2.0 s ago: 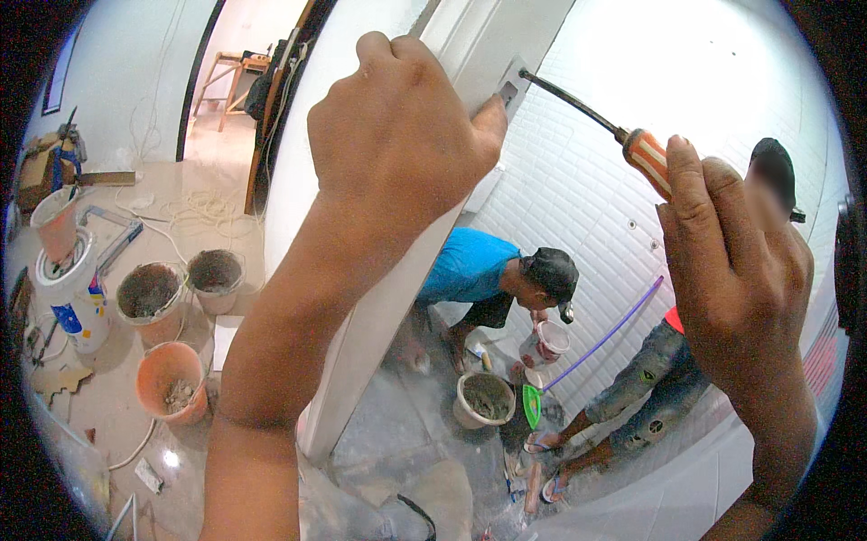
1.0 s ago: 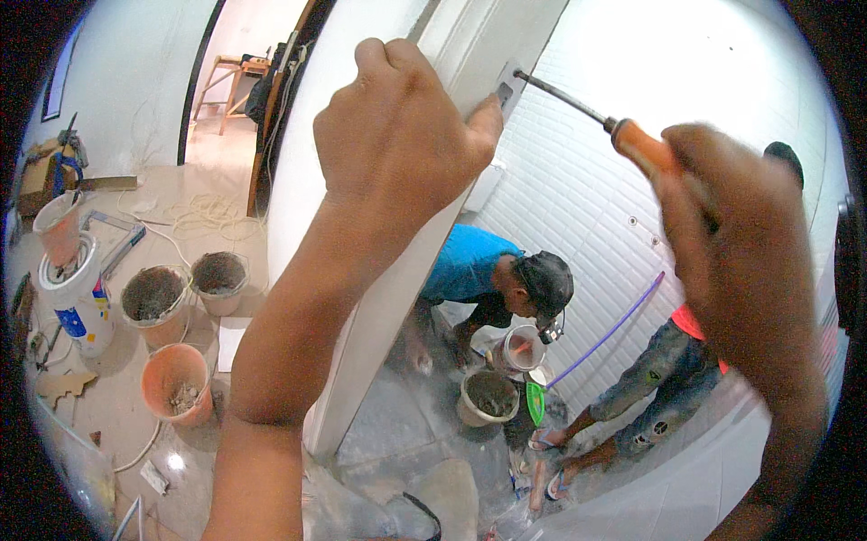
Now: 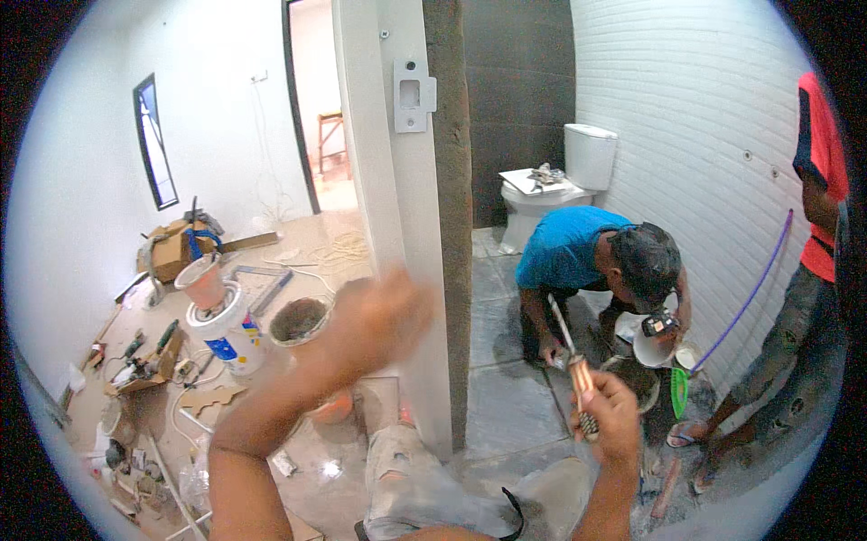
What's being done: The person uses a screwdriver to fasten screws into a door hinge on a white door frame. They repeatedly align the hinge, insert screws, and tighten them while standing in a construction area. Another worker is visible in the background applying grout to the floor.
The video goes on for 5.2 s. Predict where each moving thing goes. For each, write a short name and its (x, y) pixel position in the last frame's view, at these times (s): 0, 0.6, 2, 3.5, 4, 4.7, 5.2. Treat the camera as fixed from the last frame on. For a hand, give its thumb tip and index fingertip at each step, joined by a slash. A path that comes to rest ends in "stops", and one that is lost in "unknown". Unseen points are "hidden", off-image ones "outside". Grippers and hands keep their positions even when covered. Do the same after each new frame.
orange and white screwdriver: (578, 369) (489, 442) (465, 94) (555, 268) (502, 509) (484, 358) (466, 327)
metal strike plate: (412, 96) (412, 96) (407, 101) (408, 102) (397, 117) (406, 120) (406, 120)
left hand: (424, 312)/(415, 305) (368, 356)/(366, 347) (378, 134)/(320, 123) (395, 135)/(357, 151) (377, 201)/(344, 186) (419, 252)/(427, 287) (420, 216)/(438, 257)
right hand: (585, 391)/(581, 381) (493, 445)/(489, 436) (415, 101)/(423, 118) (545, 226)/(544, 244) (502, 485)/(499, 487) (495, 382)/(481, 371) (479, 338)/(446, 347)

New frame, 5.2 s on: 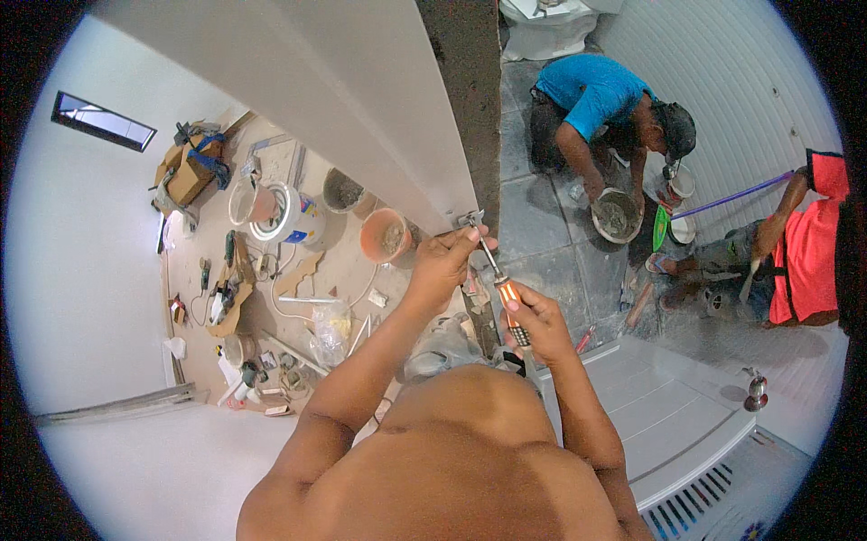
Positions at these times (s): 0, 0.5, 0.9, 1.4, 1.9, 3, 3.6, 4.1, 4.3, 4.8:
orange and white screwdriver: (504, 285) (511, 281) (508, 281) (506, 280) (502, 281) (511, 273) (515, 274) (517, 276) (526, 269) (529, 267)
left hand: (475, 229)/(484, 231) (484, 244)/(489, 254) (481, 238)/(490, 245) (480, 233)/(491, 237) (483, 228)/(492, 231) (485, 227)/(490, 230) (483, 228)/(489, 236) (473, 220)/(481, 220) (477, 216)/(482, 216) (485, 226)/(492, 229)
right hand: (510, 301)/(495, 289) (522, 305)/(526, 273) (517, 320)/(527, 294) (521, 312)/(506, 295) (523, 316)/(530, 292) (536, 310)/(520, 302) (536, 314)/(538, 296) (535, 316)/(547, 299) (556, 302)/(555, 289) (564, 296)/(558, 286)

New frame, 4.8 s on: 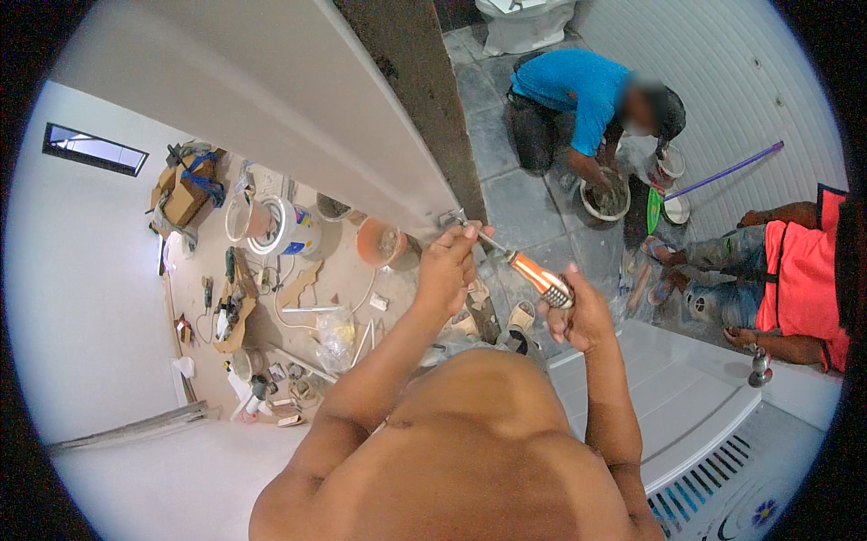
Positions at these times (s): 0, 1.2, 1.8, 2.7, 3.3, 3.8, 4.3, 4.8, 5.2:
orange and white screwdriver: (519, 261) (515, 274) (515, 276) (560, 279) (506, 221) (499, 206) (491, 219) (451, 258) (448, 216)
metal strike plate: (451, 218) (449, 219) (449, 218) (452, 216) (452, 214) (454, 217) (453, 225) (419, 276) (392, 264)
left hand: (472, 225)/(479, 228) (458, 220)/(468, 218) (461, 219)/(466, 222) (463, 211)/(465, 220) (453, 216)/(466, 215) (444, 211)/(457, 216) (442, 231)/(451, 234) (381, 267)/(393, 262) (380, 251)/(373, 265)
right hand: (555, 287)/(549, 277) (530, 307)/(539, 289) (525, 308)/(534, 284) (545, 306)/(540, 292) (477, 218)/(478, 206) (471, 210)/(463, 197) (459, 223)/(461, 217) (424, 270)/(424, 266) (423, 220)/(429, 212)

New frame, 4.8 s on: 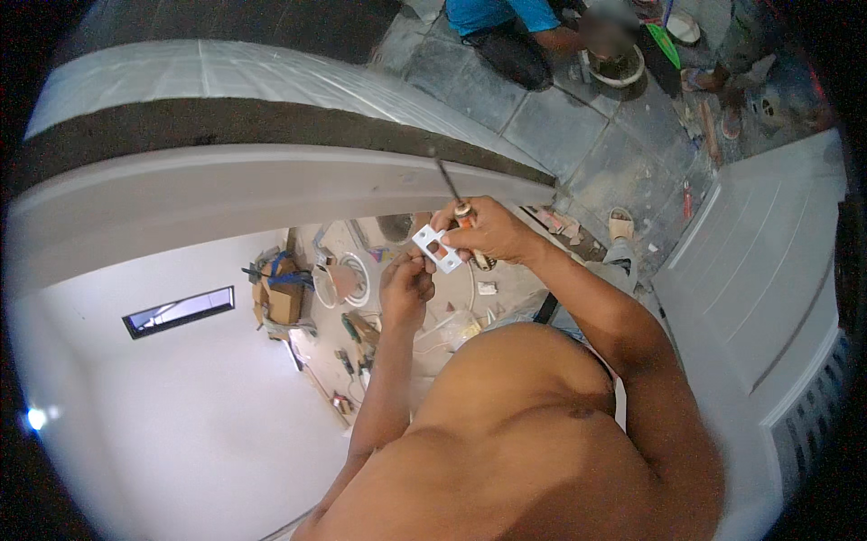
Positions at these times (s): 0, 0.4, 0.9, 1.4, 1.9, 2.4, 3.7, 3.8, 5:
orange and white screwdriver: (462, 212) (438, 178) (412, 156) (426, 166) (426, 191) (433, 170) (485, 167) (478, 164) (453, 149)
metal strike plate: (438, 248) (404, 251) (403, 253) (402, 251) (402, 239) (414, 240) (454, 203) (453, 203) (426, 172)
left hand: (416, 259)/(426, 248) (396, 246)/(401, 261) (395, 252)/(395, 271) (392, 250)/(397, 263) (400, 242)/(406, 255) (407, 243)/(415, 254) (456, 216)/(454, 222) (456, 219)/(454, 225) (431, 199)/(418, 215)
right hand: (442, 239)/(443, 235) (413, 196)/(421, 187) (394, 172)/(410, 161) (409, 179)/(410, 164) (419, 185)/(416, 168) (409, 181)/(420, 165) (462, 189)/(459, 175) (456, 186)/(454, 171) (440, 172)/(445, 164)

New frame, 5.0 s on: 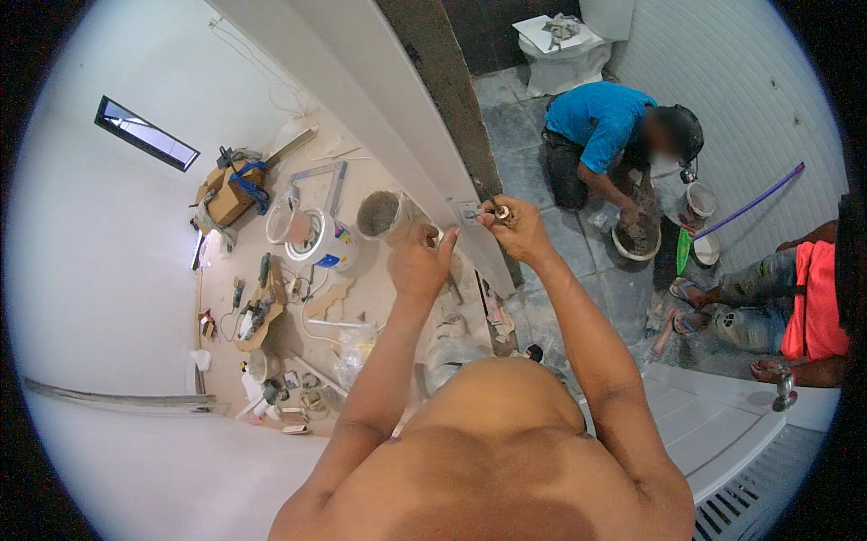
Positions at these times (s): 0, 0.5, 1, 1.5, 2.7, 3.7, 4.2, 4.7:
orange and white screwdriver: (500, 212) (497, 214) (501, 218) (505, 216) (486, 244) (503, 249) (538, 332) (527, 317)
left hand: (457, 233)/(434, 235) (467, 228)/(426, 212) (467, 226)/(430, 210) (467, 226)/(426, 201) (448, 237)/(422, 218) (454, 223)/(425, 211) (437, 270)/(436, 272) (482, 263)/(487, 266)
right hand: (478, 220)/(485, 217) (479, 212)/(494, 211) (481, 214)/(494, 211) (482, 215)/(493, 214) (465, 238)/(477, 226) (476, 250)/(491, 232) (532, 322)/(534, 312) (533, 336)/(533, 316)

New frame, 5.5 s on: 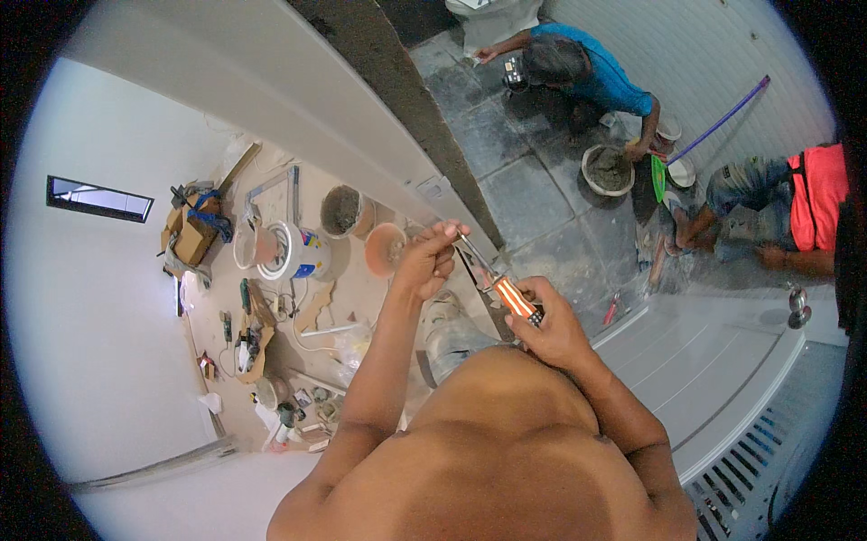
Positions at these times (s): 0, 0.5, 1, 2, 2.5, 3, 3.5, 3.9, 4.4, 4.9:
orange and white screwdriver: (501, 284) (482, 275) (481, 277) (485, 277) (480, 284) (481, 282) stops
small dark screw: (458, 233) (448, 213) (450, 213) (449, 219) (449, 222) (447, 221) (446, 216) stops
left hand: (448, 227)/(456, 223) (439, 211)/(453, 212) (441, 212)/(455, 213) (440, 212)/(452, 215) (439, 213)/(454, 213) (437, 215)/(451, 214) (436, 217)/(452, 216) (439, 216)/(452, 216) stops
right hand: (513, 312)/(514, 282) (489, 308)/(494, 275) (487, 310)/(493, 277) (488, 306)/(500, 296) (491, 300)/(486, 304) (486, 307)/(489, 304) (502, 300)/(491, 307) (496, 300)/(498, 303) (496, 303)/(493, 310) (506, 295)/(496, 307)

